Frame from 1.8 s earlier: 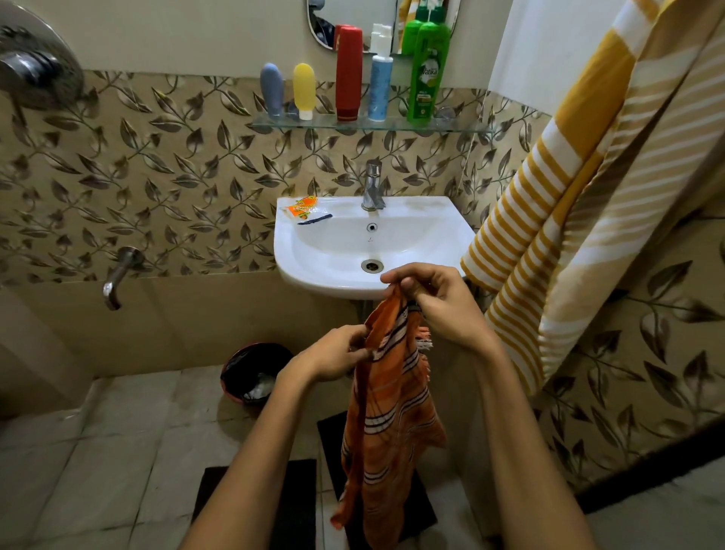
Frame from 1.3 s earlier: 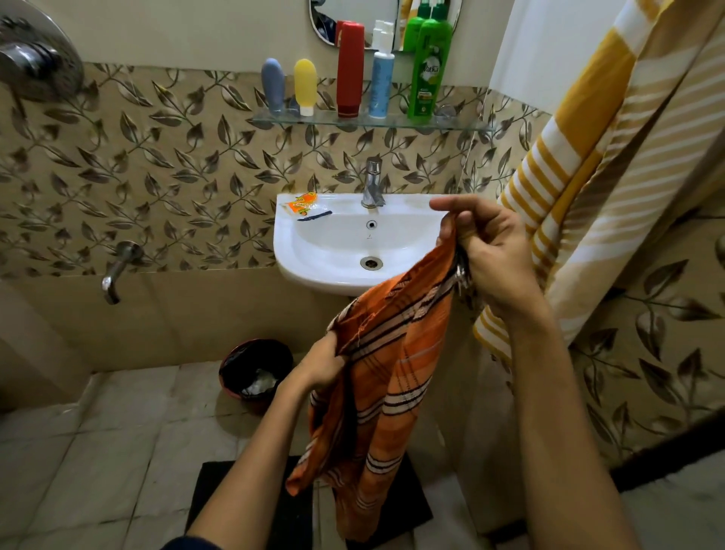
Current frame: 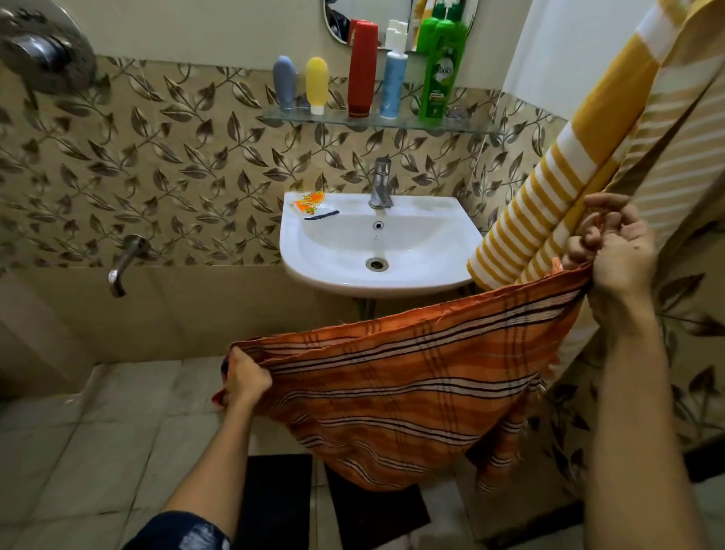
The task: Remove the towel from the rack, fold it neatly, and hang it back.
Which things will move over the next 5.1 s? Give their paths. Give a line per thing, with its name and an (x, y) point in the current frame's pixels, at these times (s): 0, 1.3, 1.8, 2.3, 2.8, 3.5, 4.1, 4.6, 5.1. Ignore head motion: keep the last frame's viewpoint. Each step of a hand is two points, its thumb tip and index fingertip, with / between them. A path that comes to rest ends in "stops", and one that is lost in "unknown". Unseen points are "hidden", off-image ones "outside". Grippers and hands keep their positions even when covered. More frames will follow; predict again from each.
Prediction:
orange plaid towel: (419, 380) (362, 408) (364, 397) (348, 437) (301, 415) (360, 418) (337, 429) (348, 431) (359, 421)
left hand: (258, 372)/(234, 354) (278, 316)/(270, 310) (301, 273)/(295, 281) (351, 296)/(358, 278) (335, 278)/(338, 254) (352, 327)/(338, 340) (340, 341)/(350, 284) (345, 337)/(342, 340) (334, 338)/(341, 285)
right hand: (604, 213)/(588, 198) (531, 332)/(514, 331) unknown

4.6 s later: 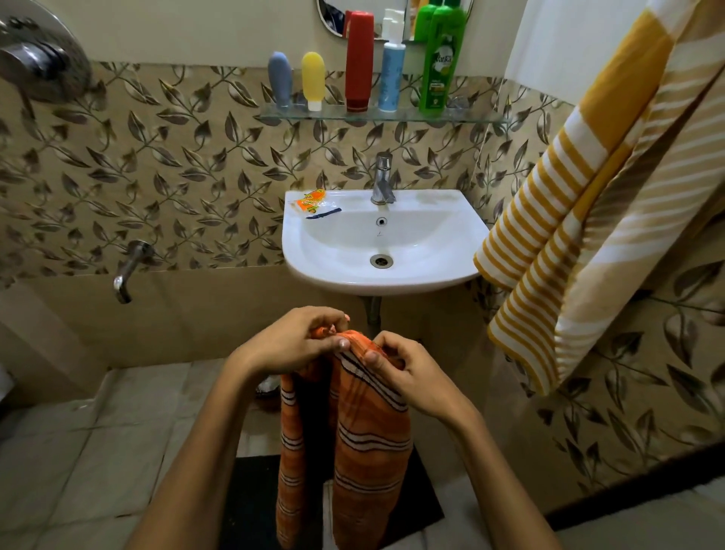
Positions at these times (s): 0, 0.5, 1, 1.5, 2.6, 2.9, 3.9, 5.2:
orange plaid towel: (357, 437) (367, 425) (371, 438) (354, 429) (357, 447) (360, 452) (351, 473) (386, 474)
left hand: (350, 340)/(347, 342) (339, 341)/(344, 286) (364, 346)/(351, 348) (345, 362)/(361, 315) (373, 396)/(389, 362) (369, 382)/(353, 391) (372, 380)/(359, 391) (374, 365)/(392, 384)
right hand: (360, 349)/(368, 364) (380, 354)/(394, 379) (364, 356)/(383, 367) (362, 370)/(379, 374) (374, 384)/(380, 381) (372, 386)/(379, 372) (372, 397)/(380, 402) (378, 390)/(373, 384)

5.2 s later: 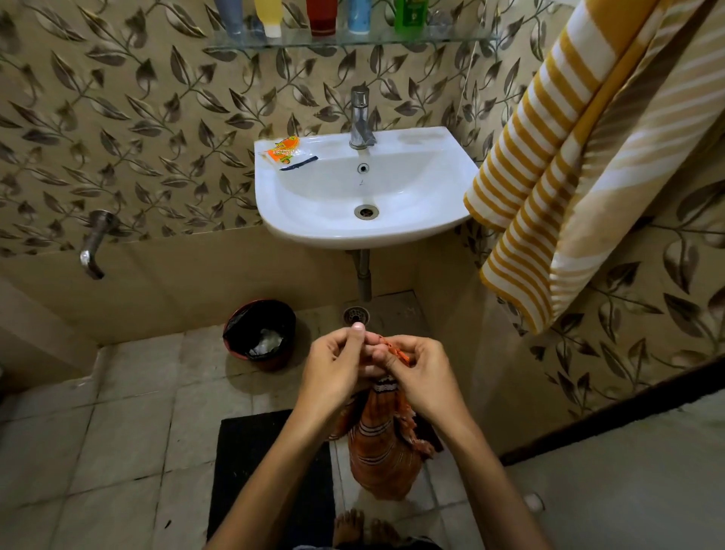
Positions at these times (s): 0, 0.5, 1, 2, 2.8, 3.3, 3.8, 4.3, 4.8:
orange plaid towel: (383, 429) (374, 413) (382, 397) (398, 344) (390, 363) (373, 350) (371, 375) (374, 416) (283, 439)
left hand: (363, 320)/(384, 338) (360, 337)/(365, 345) (386, 344)/(394, 366) (304, 304)/(282, 304) (260, 281)/(274, 271) (232, 289)/(268, 298) (259, 322)/(279, 315) (285, 397)/(302, 346) (301, 362)/(340, 339)
right hand: (369, 346)/(364, 341) (378, 317)/(367, 321) (396, 265)/(381, 272) (530, 234)/(511, 229) (540, 240)/(527, 231) (503, 269)/(499, 254) (483, 277)/(475, 268) (440, 332)/(428, 331) (331, 406)/(322, 352)

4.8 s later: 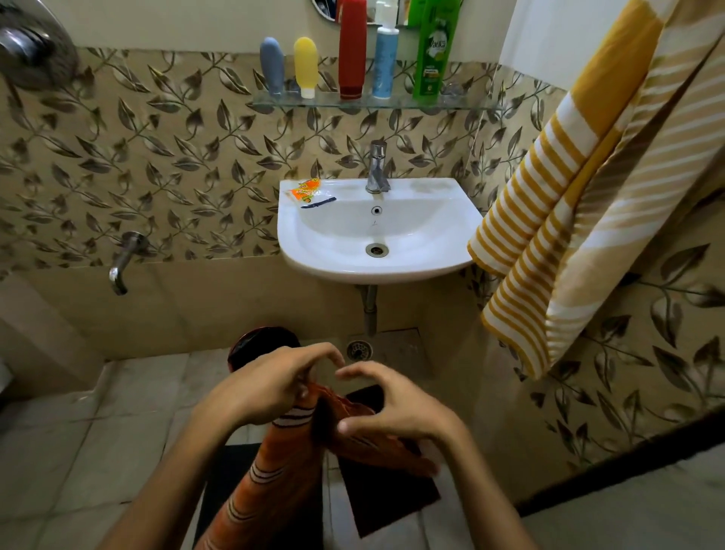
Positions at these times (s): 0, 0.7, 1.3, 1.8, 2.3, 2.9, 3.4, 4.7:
orange plaid towel: (289, 454) (301, 445) (286, 432) (347, 430) (337, 465) (340, 417) (367, 381) (388, 212)
left hand: (311, 383)/(348, 364) (244, 347)/(258, 356) (195, 346)/(237, 347) (290, 426)/(303, 382) (341, 405)/(344, 408) (282, 379)/(283, 366) (312, 335)/(318, 350) (357, 159)/(366, 139)
right hand: (335, 426)/(330, 375) (304, 397)/(304, 383) (396, 382)/(387, 377) (345, 363)/(340, 367) (318, 400)/(313, 407) (369, 355)/(352, 355) (412, 346)/(410, 323) (407, 211)/(414, 184)

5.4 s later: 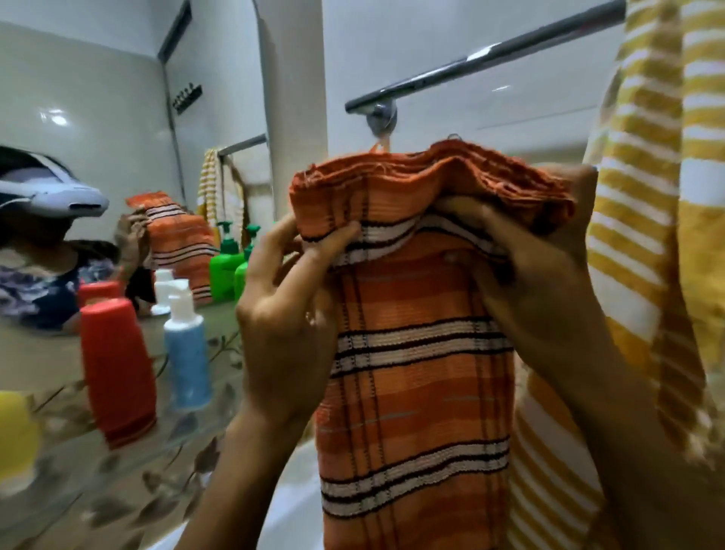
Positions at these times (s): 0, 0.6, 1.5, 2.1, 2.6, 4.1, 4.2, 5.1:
orange plaid towel: (413, 352) (411, 182) (409, 172) (440, 178) (424, 191) (421, 200) (421, 204) (405, 208)
left hand: (308, 268)/(334, 213) (358, 92)/(361, 42) (406, 27)/(398, 111) (403, 46)/(422, 80) (411, 24)/(411, 54) (401, 39)/(402, 63) (414, 55)/(416, 77) (422, 54)/(409, 89)
right hand: (455, 246)/(440, 192) (452, 43)/(420, 23) (454, 34)/(471, 76) (447, 61)/(449, 69) (450, 72)/(468, 88) (423, 61)/(438, 86) (424, 60)/(437, 81) (411, 51)/(417, 40)

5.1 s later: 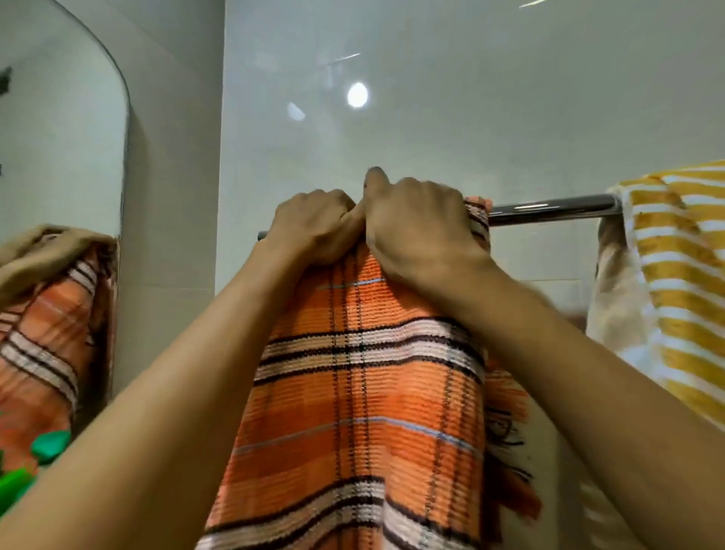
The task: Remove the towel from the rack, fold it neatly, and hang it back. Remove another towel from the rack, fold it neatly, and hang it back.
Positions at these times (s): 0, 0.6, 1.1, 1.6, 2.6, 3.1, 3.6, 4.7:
orange plaid towel: (362, 391) (376, 434) (400, 400) stops
yellow and white striped towel: (668, 306) (668, 306) (668, 306) outside outside hidden hidden hidden
left hand: (372, 197)/(344, 228) (353, 207)/(345, 186) (630, 203)/(624, 145) outside/(654, 177) unknown
right hand: (367, 193)/(368, 182) (364, 199)/(388, 198) (640, 203)/(612, 160) outside unknown

